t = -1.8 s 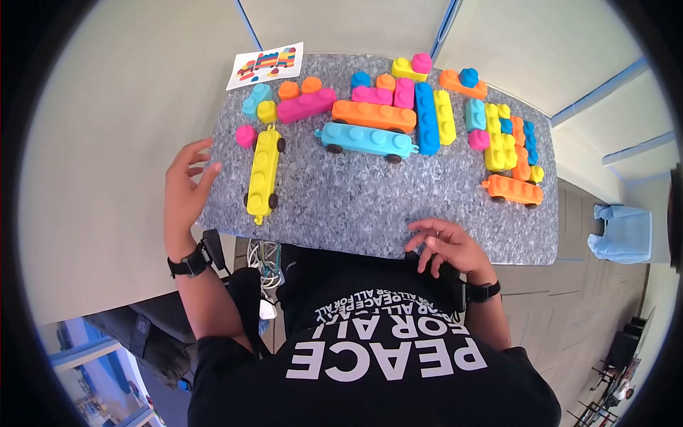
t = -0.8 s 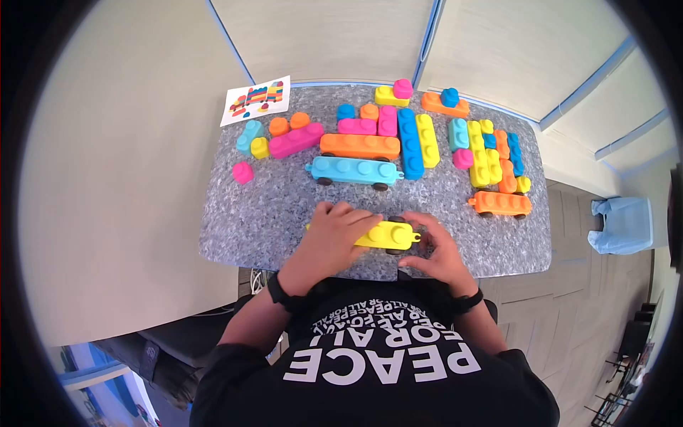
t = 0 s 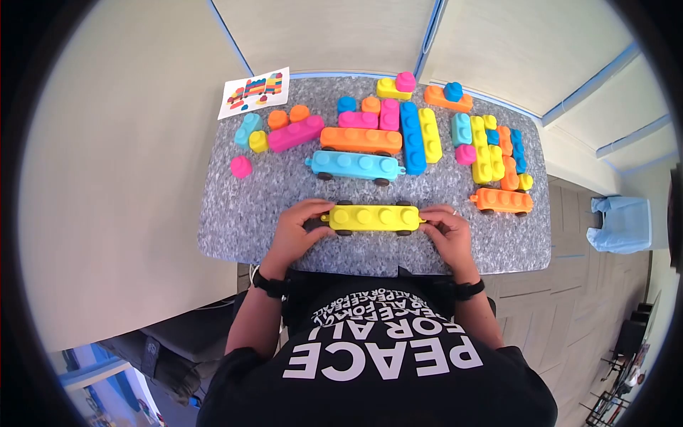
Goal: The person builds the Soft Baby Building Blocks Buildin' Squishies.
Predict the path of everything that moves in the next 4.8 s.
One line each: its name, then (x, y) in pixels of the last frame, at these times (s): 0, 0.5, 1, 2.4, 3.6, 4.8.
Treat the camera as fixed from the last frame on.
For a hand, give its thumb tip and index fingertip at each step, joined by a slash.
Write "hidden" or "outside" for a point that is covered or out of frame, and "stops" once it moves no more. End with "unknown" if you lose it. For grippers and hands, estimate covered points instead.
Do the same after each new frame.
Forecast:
pink three-stud block: (296, 133) (296, 133) (296, 133) (389, 212) (387, 217) (384, 218)
left hand: (331, 234)/(332, 206) (321, 221)/(321, 214) (319, 218)/(317, 210) (363, 232)/(363, 192) (363, 238)/(367, 201) (248, 165)/(237, 139)
right hand: (418, 230)/(419, 215) (421, 228)/(420, 218) (421, 227)/(421, 214) (394, 234)/(395, 203) (395, 230)/(392, 205) (445, 220)/(443, 195)

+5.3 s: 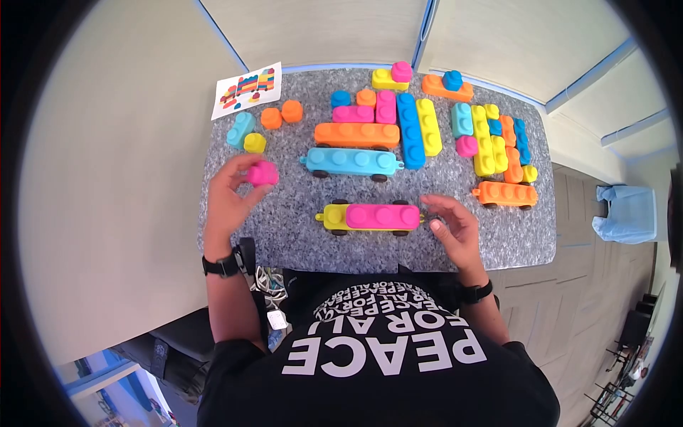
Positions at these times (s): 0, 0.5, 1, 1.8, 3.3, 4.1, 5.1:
pink three-stud block: (382, 217) (386, 216) (385, 215) (385, 216) (373, 217) (373, 217) (350, 218)
pink single-stud block: (263, 174) (336, 216) (338, 215) (338, 217) (324, 218) stops
light blue two-stud block: (240, 129) (240, 129) (240, 129) (240, 129) (244, 119) (348, 153) (383, 216)
left hand: (270, 188)/(263, 159) (340, 234)/(345, 203) (345, 235)/(351, 201) (348, 234)/(348, 203) (251, 143)/(250, 127) (327, 168)/(331, 138) (368, 235)/(368, 203)
right hand: (429, 224)/(427, 200) (407, 223)/(403, 206) (405, 223)/(403, 206) (404, 223)/(401, 204) (432, 219)/(429, 202) (427, 215)/(436, 177) (388, 241)/(385, 208)

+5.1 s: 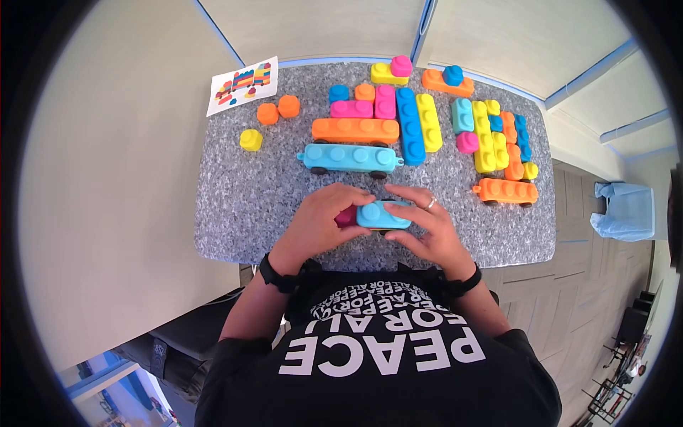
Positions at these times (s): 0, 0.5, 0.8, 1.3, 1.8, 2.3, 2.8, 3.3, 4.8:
light blue two-stud block: (383, 215) (384, 216) (385, 216) (385, 216) (386, 216) (388, 216) (388, 216) (388, 216) (399, 220)
yellow single-stud block: (251, 140) (251, 140) (251, 140) (263, 137) (345, 213) (346, 213) (347, 216) stops
orange single-stud block: (267, 113) (267, 113) (267, 113) (267, 113) (267, 113) (267, 113) (267, 113) (267, 113) (375, 213)
left hand: (367, 234)/(368, 201) (367, 236)/(372, 202) (278, 163)/(268, 132) (271, 152)/(262, 125) (349, 232)/(353, 198) (353, 234)/(354, 198) (355, 236)/(355, 201) (337, 212)/(329, 169) (380, 236)/(386, 195)
right hand: (388, 239)/(385, 207) (386, 235)/(394, 185) (414, 234)/(432, 180) (416, 243)/(429, 196) (402, 230)/(402, 200) (399, 229)/(399, 205) (398, 231)/(398, 205) (409, 230)/(410, 197) (398, 231)/(399, 204)

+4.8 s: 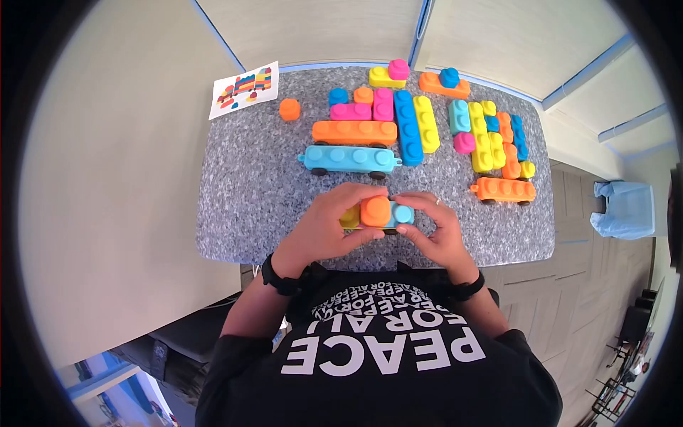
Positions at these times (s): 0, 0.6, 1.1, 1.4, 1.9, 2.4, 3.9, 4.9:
yellow wheeled train base: (362, 229) (362, 229) (362, 229) (362, 229) (362, 229) (362, 229) hidden (332, 222)
pink single-stud block: (323, 215) (323, 215) (323, 215) (323, 215) (323, 215) hidden hidden (250, 211)
light blue two-stud block: (397, 216) (398, 214) (401, 218) (401, 218) (401, 218) (401, 218) (385, 227) hidden
orange single-stud block: (289, 109) (289, 109) (289, 109) (291, 110) (357, 141) (410, 208) (401, 212) (323, 211)
left hand: (380, 233)/(385, 193) (378, 234)/(381, 197) (333, 161)/(325, 117) (292, 119)/(293, 95) (359, 163)/(354, 82) (388, 241)/(384, 160) (375, 234)/(371, 199) (321, 236)/(325, 197)
right hand: (397, 229)/(398, 201) (397, 229)/(397, 201) (415, 222)/(417, 192) (419, 222)/(421, 193) (413, 220)/(423, 172) (408, 230)/(417, 195) (388, 233)/(395, 198) (359, 178)/(354, 155)

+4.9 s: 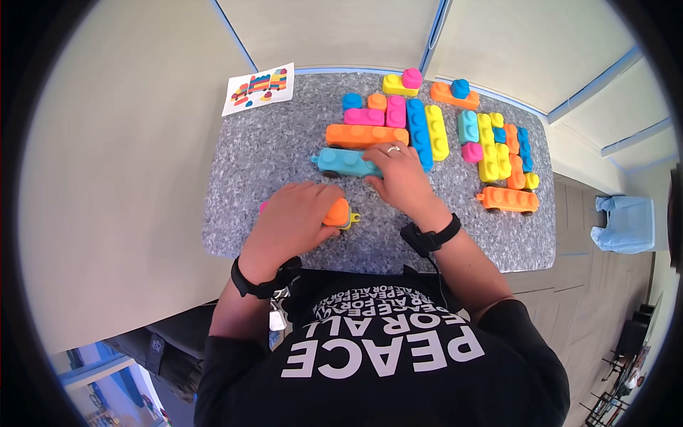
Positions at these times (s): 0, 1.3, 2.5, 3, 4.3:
yellow wheeled train base: (344, 222) (311, 192) (289, 204) stops
pink single-stud block: (264, 207) hidden (250, 187) stops
light blue two-stud block: hidden (314, 182) (323, 203) stops
orange single-stud block: (336, 211) (303, 171) (308, 187) stops
light blue wheeled train base: (357, 163) (375, 184) (386, 197) (386, 197) (383, 210)
orange four-stud block: (366, 136) (366, 136) (367, 136) (382, 166) (384, 197)
left hand: (332, 236)/(338, 198) (299, 188)/(302, 160) (365, 259)/(372, 230) (351, 246)/(351, 216) (352, 238)/(343, 196)
right hand: (371, 181)/(367, 158) (390, 201)/(386, 180) (402, 146)/(401, 128) (425, 176)/(424, 157) (419, 218)/(421, 192)

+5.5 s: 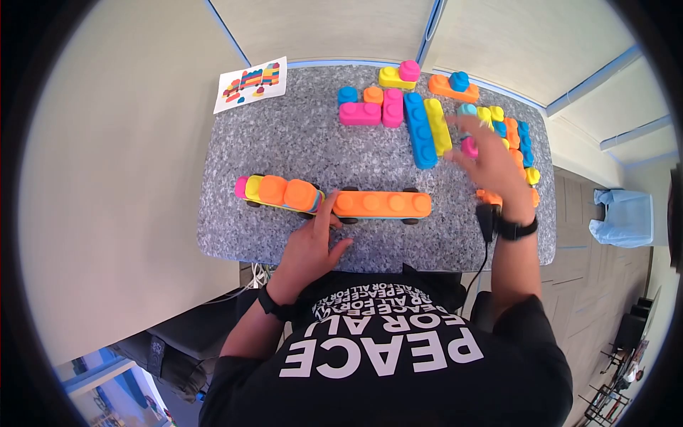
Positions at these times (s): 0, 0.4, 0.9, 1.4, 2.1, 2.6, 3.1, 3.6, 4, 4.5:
dark blue single-stud block: (348, 95) (348, 95) (344, 96) (361, 148) (344, 204) (347, 200) (347, 200) (347, 200) (347, 200) hidden
yellow three-stud block: (439, 127) (439, 127) (439, 127) (439, 127) (439, 127) (439, 127) (436, 123) (427, 155) (404, 200) (405, 202)
left hand: (349, 243)/(333, 191) (347, 246)/(330, 192) (347, 249)/(330, 198) (348, 251)/(331, 197) (347, 251)/(330, 198) (346, 249)/(330, 197) (347, 249)/(330, 196) (347, 246)/(330, 195) (359, 233)/(354, 189) (367, 215)/(380, 172)
right hand: (446, 154)/(446, 120) (446, 78)/(442, 59) (349, 101)/(338, 90) (379, 152)/(358, 127) (351, 216)/(338, 194) (359, 212)/(353, 175) (438, 151)/(442, 135) (451, 177)/(452, 153) (426, 218)/(420, 188) (415, 220)/(415, 183)

